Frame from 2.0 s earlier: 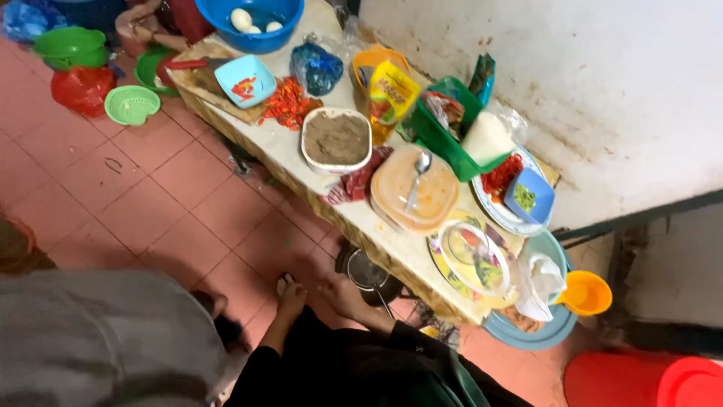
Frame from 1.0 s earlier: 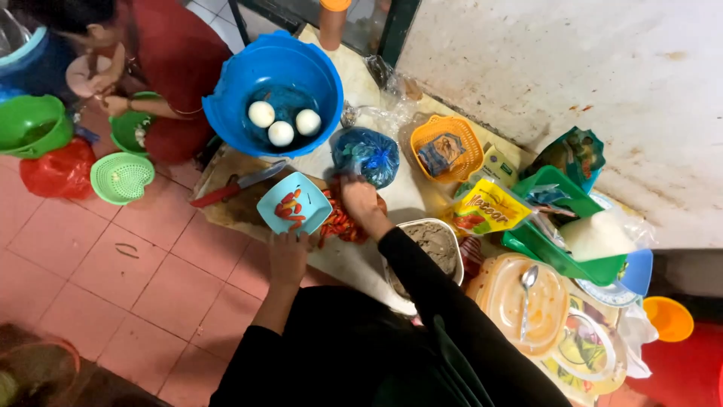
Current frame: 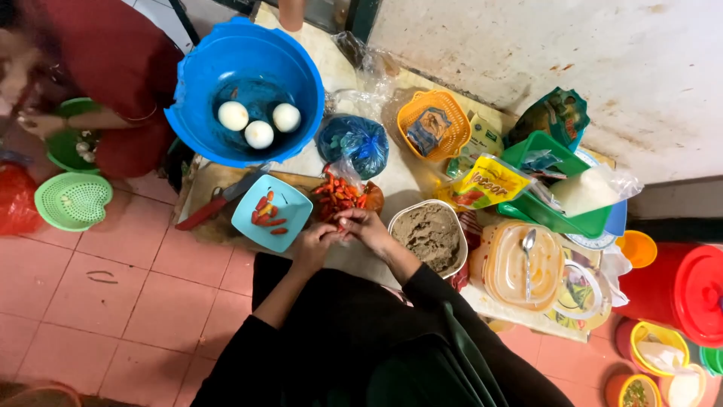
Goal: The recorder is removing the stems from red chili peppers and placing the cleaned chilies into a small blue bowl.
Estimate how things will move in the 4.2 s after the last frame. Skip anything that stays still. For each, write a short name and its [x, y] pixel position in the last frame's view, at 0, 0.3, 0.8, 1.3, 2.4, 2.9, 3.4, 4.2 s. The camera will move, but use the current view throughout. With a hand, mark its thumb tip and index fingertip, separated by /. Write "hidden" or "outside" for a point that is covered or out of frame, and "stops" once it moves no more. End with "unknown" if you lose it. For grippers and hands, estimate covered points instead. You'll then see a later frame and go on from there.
red chili pepper: [341, 227] [322, 222] [324, 222] hidden hidden hidden hidden hidden
handful of red chilies: hidden hidden hidden hidden [351, 210] [340, 197] [328, 184] [340, 189]
left hand: [341, 236]/[336, 232] [320, 227]/[319, 224] [322, 229]/[323, 230] [301, 213]/[302, 225] [311, 195]/[318, 183] [320, 187]/[322, 177] [318, 184]/[319, 189] [328, 189]/[331, 187]
right hand: [340, 220]/[337, 215] [321, 209]/[319, 208] [319, 212]/[321, 215] [317, 178]/[317, 179] [347, 210]/[345, 216] [339, 194]/[343, 186] [339, 194]/[342, 185] [339, 187]/[341, 183]

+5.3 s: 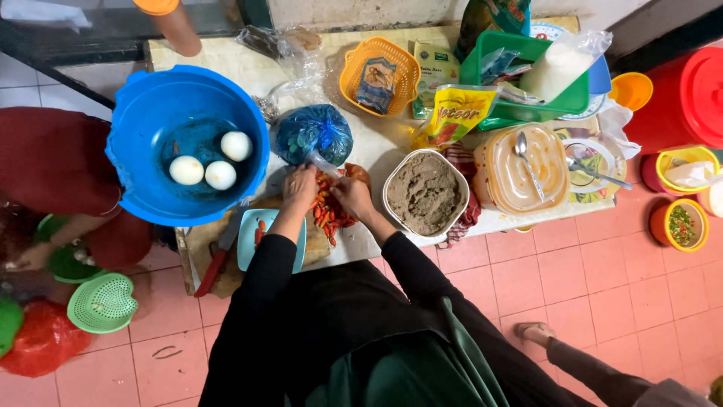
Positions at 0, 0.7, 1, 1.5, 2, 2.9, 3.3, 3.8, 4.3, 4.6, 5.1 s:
handful of red chilies: [334, 184] [321, 183] [331, 184] [348, 209] [335, 204] [329, 199] [349, 210] [338, 199] [337, 208] [349, 211] [344, 195]
left hand: [314, 185]/[311, 172] [311, 179]/[313, 176] [307, 172]/[312, 173] [297, 184]/[296, 186] [312, 192]/[311, 189] [321, 196]/[323, 194] [300, 178]/[296, 172] [314, 189]/[315, 184] [311, 192]/[315, 194] [317, 186]/[315, 177] [328, 193]/[329, 190]
right hand: [330, 191]/[331, 187] [315, 186]/[320, 177] [324, 184]/[322, 179] [341, 198]/[344, 196] [331, 202]/[331, 197] [325, 207]/[324, 197] [342, 191]/[337, 194] [333, 197]/[333, 191] [341, 194]/[338, 194] [349, 195]/[347, 203] [340, 197]/[342, 186]

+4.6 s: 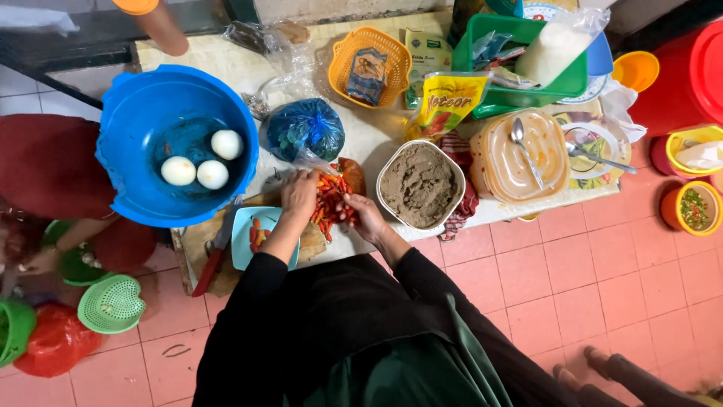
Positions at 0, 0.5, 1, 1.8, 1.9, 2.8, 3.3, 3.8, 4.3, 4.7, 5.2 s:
handful of red chilies: [347, 210] [342, 194] [346, 210] [387, 197] [369, 186] [371, 228] [351, 190] [358, 219] [363, 197] [352, 203] [344, 208]
left hand: [315, 186]/[313, 177] [326, 193]/[326, 190] [310, 195]/[303, 198] unknown
right hand: [346, 194]/[345, 202] [336, 197]/[338, 185] [335, 204]/[335, 201] [377, 200]/[376, 188] [373, 197]/[370, 188] [370, 213]/[370, 219] [345, 190]/[345, 185] [355, 207]/[353, 203] [357, 201]/[358, 193] [348, 200]/[347, 199] [346, 198]/[343, 203]

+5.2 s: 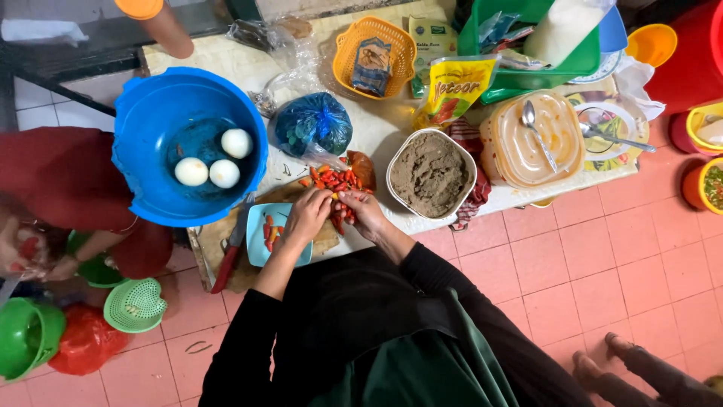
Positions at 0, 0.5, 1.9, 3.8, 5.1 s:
small plastic bag of orange sauce: [360, 166] [360, 166] [369, 169] [376, 109] [376, 109]
handful of red chilies: [339, 201] [318, 230] hidden hidden hidden
left hand: [330, 199]/[333, 195] [296, 176]/[290, 178] [365, 152]/[361, 157] [329, 148]/[339, 138] [324, 179]/[327, 174]
right hand: [340, 192]/[338, 197] [309, 218]/[307, 218] [380, 166]/[372, 152] [347, 162]/[345, 155] [331, 171]/[335, 166]

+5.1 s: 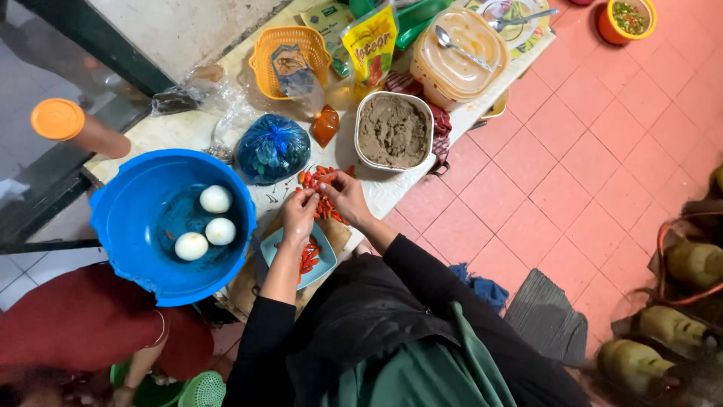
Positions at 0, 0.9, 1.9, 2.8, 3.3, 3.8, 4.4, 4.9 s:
small bunch of red chilies: [322, 189] [488, 193] [718, 165] outside outside hidden hidden hidden
left hand: [316, 196]/[317, 190] [468, 180]/[470, 177] [698, 154]/[701, 151] outside outside outside outside outside
right hand: [319, 185]/[320, 179] [477, 192]/[479, 190] [719, 155]/outside outside outside outside outside outside

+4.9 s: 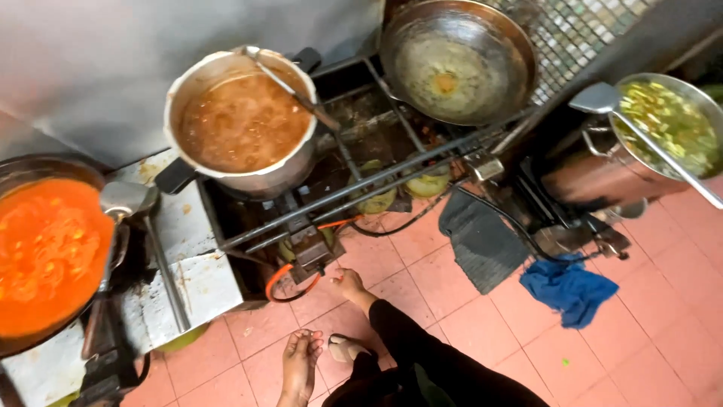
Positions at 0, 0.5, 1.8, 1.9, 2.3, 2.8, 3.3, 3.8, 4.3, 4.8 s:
small bunch of red chilies: hidden [502, 284] outside outside outside hidden hidden hidden hidden hidden
left hand: [307, 337]/[310, 333] [385, 281]/[390, 281] outside outside outside outside outside outside outside outside
right hand: [334, 277]/[336, 276] [508, 270]/[490, 277] outside outside outside outside outside outside outside outside

